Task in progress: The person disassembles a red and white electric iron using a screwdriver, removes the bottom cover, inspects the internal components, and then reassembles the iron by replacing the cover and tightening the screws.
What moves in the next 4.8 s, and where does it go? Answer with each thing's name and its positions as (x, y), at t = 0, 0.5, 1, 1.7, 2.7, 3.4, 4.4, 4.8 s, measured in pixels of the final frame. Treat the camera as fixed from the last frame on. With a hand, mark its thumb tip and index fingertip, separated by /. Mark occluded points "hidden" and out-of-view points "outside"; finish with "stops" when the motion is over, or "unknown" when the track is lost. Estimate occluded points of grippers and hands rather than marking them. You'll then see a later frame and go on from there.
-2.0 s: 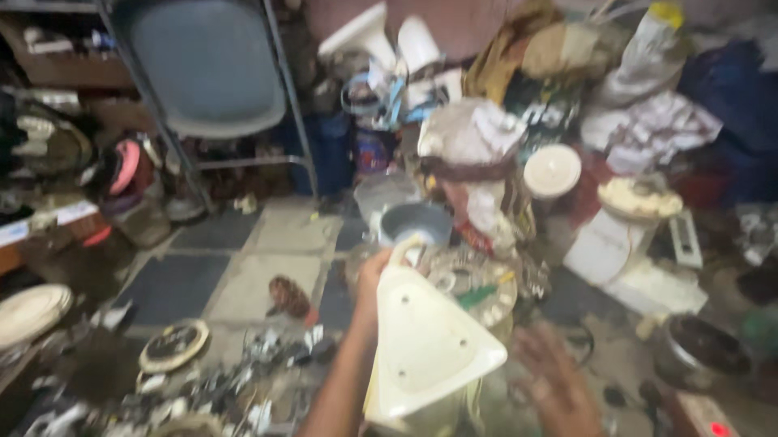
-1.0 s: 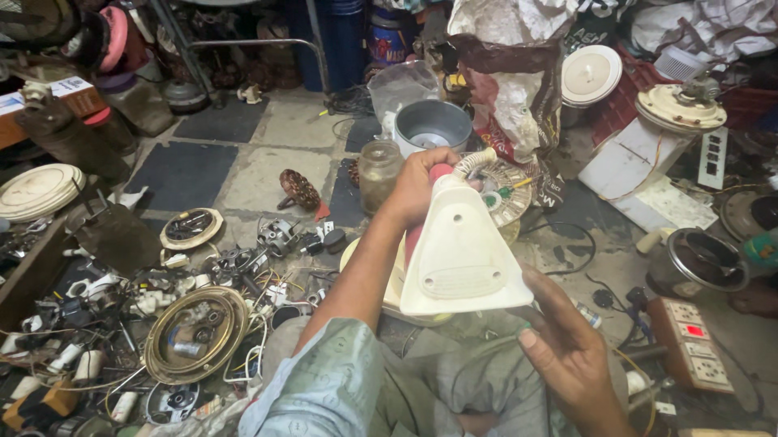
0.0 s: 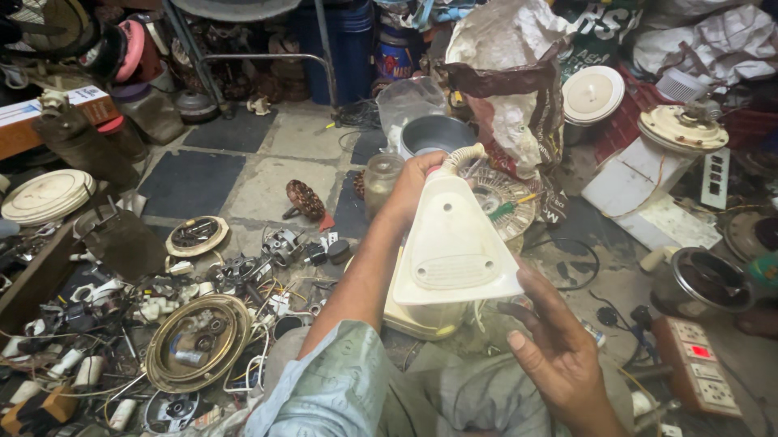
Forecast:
red and white electric iron: (452, 240) (455, 244) (462, 243) (449, 249) (454, 247) (453, 246) (499, 259) (510, 250)
left hand: (471, 185)/(461, 179) (469, 188)/(462, 182) (465, 189)/(452, 188) (461, 187)/(458, 179) (461, 183)/(460, 182) (466, 190)/(458, 183) (501, 202)/(494, 191) (498, 184)/(491, 168)
right hand: (515, 337)/(523, 277) (516, 340)/(525, 282) (515, 333)/(532, 277) (503, 337)/(522, 281) (507, 337)/(526, 282) (505, 334)/(522, 280) (513, 322)/(556, 237) (549, 295)/(573, 237)

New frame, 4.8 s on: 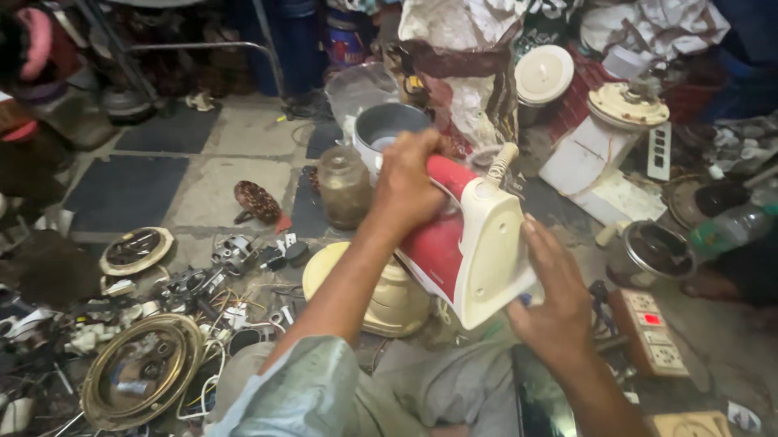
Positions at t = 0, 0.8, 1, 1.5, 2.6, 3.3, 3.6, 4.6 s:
red and white electric iron: (468, 243) (409, 211) (427, 213) (451, 197) (464, 200) (457, 194) (443, 174) (440, 185)
green-handled screwdriver: hidden hidden (482, 182) (575, 193) (508, 182) (476, 173) (466, 169) (427, 155)
left hand: (451, 174)/(442, 158) (407, 165)/(391, 154) (427, 165)/(414, 152) (456, 156)/(449, 144) (457, 142)/(461, 145) (464, 179)/(444, 133) (453, 178)/(439, 135) (445, 172)/(425, 137)
right hand: (510, 287)/(529, 226) (435, 188)/(450, 178) (473, 186)/(486, 178) (583, 225)/(603, 210) (515, 199)/(542, 183) (477, 189)/(492, 175) (426, 191)/(422, 177) (437, 182)/(438, 156)

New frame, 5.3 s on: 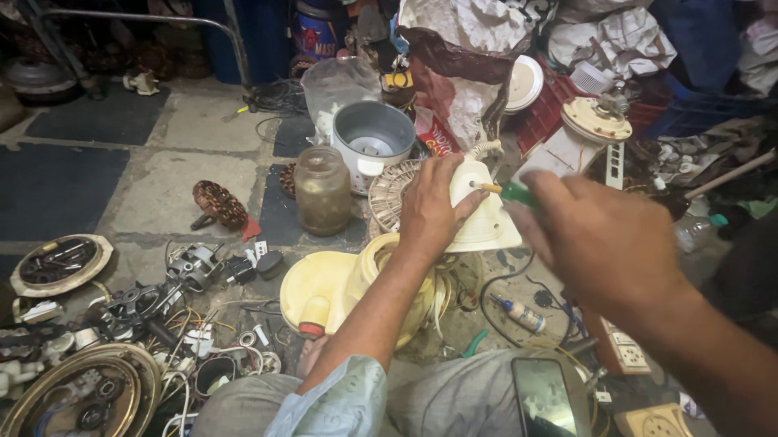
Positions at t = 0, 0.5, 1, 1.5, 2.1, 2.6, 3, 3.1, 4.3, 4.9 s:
green-handled screwdriver: (511, 192) (530, 194) (563, 248) (546, 253) (537, 239) (534, 241) (544, 241) (554, 243) hidden (550, 244)
left hand: (485, 194)/(460, 156) (485, 193)/(461, 155) (474, 189)/(481, 161) (482, 190)/(487, 163) (478, 187)/(481, 160) (474, 187)/(478, 160) (476, 187)/(479, 159) (476, 187)/(481, 160) (477, 186)/(482, 160) (487, 239)/(460, 166)
right hand: (522, 223)/(519, 187) (544, 219)/(549, 204) (579, 268)/(587, 258) (547, 275)/(570, 270) (535, 249)/(565, 247) (538, 260)/(555, 251) (547, 261)/(553, 234) (558, 256)/(574, 229) (533, 271)/(537, 243) (536, 250)/(565, 238)

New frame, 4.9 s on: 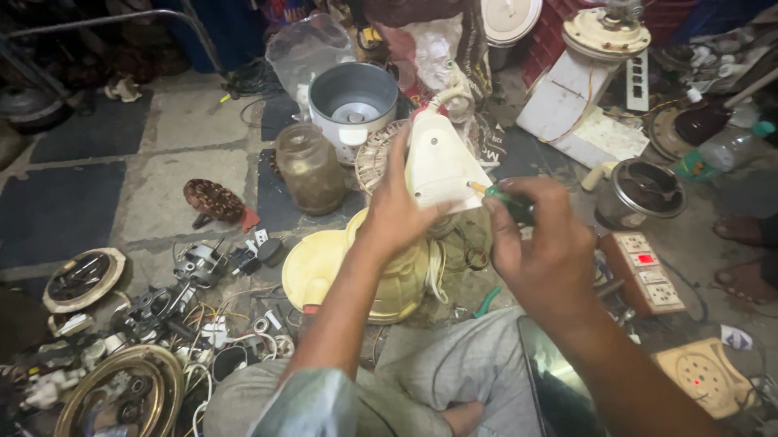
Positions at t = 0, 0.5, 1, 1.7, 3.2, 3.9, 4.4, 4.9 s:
red and white electric iron: (441, 165) (438, 167) (428, 166) (427, 166) (414, 156) (407, 155) (393, 151) (394, 151)
green-handled screwdriver: (498, 197) (490, 232) (395, 219) (384, 216) (481, 218) (395, 221) (339, 202) (334, 201)
left hand: (452, 198)/(406, 123) (430, 216)/(404, 154) (422, 221)/(392, 155) (424, 223)/(388, 155) (406, 205)/(387, 147) (398, 207)/(377, 150) (391, 206)/(370, 152) (393, 206)/(370, 150)
right hand: (487, 205)/(511, 188) (489, 246)/(531, 226) (405, 243)/(400, 228) (380, 240)/(389, 224) (505, 222)/(565, 199) (409, 244)/(415, 222) (360, 221)/(327, 186) (344, 215)/(326, 184)

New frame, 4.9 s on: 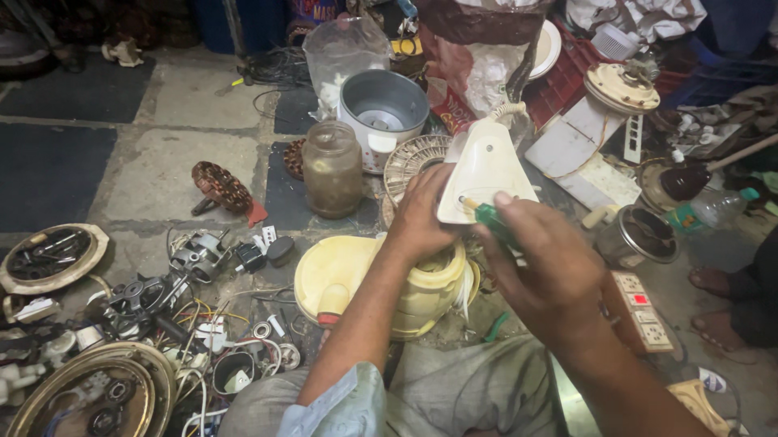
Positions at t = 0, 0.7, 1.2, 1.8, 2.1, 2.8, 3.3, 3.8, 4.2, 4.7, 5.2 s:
green-handled screwdriver: (489, 216) (478, 215) (483, 214) (478, 211) (467, 208) hidden hidden (515, 210) (625, 213) (570, 210) (556, 212)
right hand: (481, 232)/(504, 198) (474, 252)/(487, 226) (481, 249)/(478, 224) (485, 245)/(482, 220) (492, 244)/(477, 216) (480, 247)/(476, 215) (479, 244)/(478, 212) (531, 236)/(527, 205) (649, 227)/(682, 193) (578, 229)/(589, 199) (539, 224)/(571, 212)

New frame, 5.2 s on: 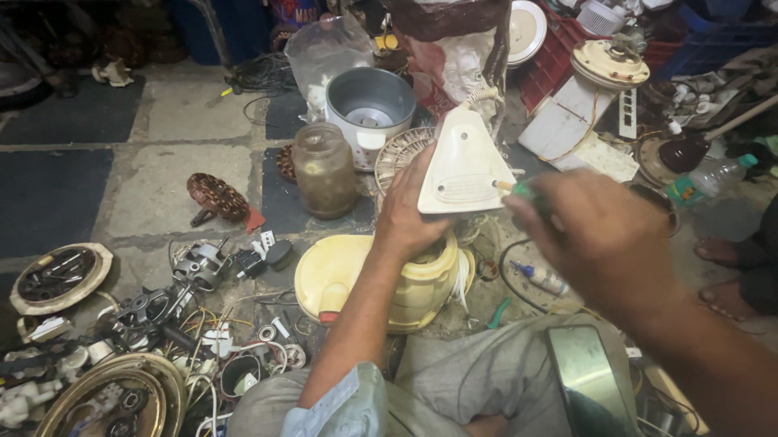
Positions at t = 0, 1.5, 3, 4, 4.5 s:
red and white electric iron: (466, 163) (466, 168) (465, 166) (464, 164) (490, 169)
left hand: (462, 217)/(430, 142) (459, 218)/(433, 143) (463, 216)/(434, 143) (464, 217)/(432, 143) (463, 221)/(499, 114)
right hand: (508, 205)/(536, 191) (529, 227)/(528, 194) (545, 230)/(534, 200) (538, 235)/(539, 201) (556, 231)/(539, 207)

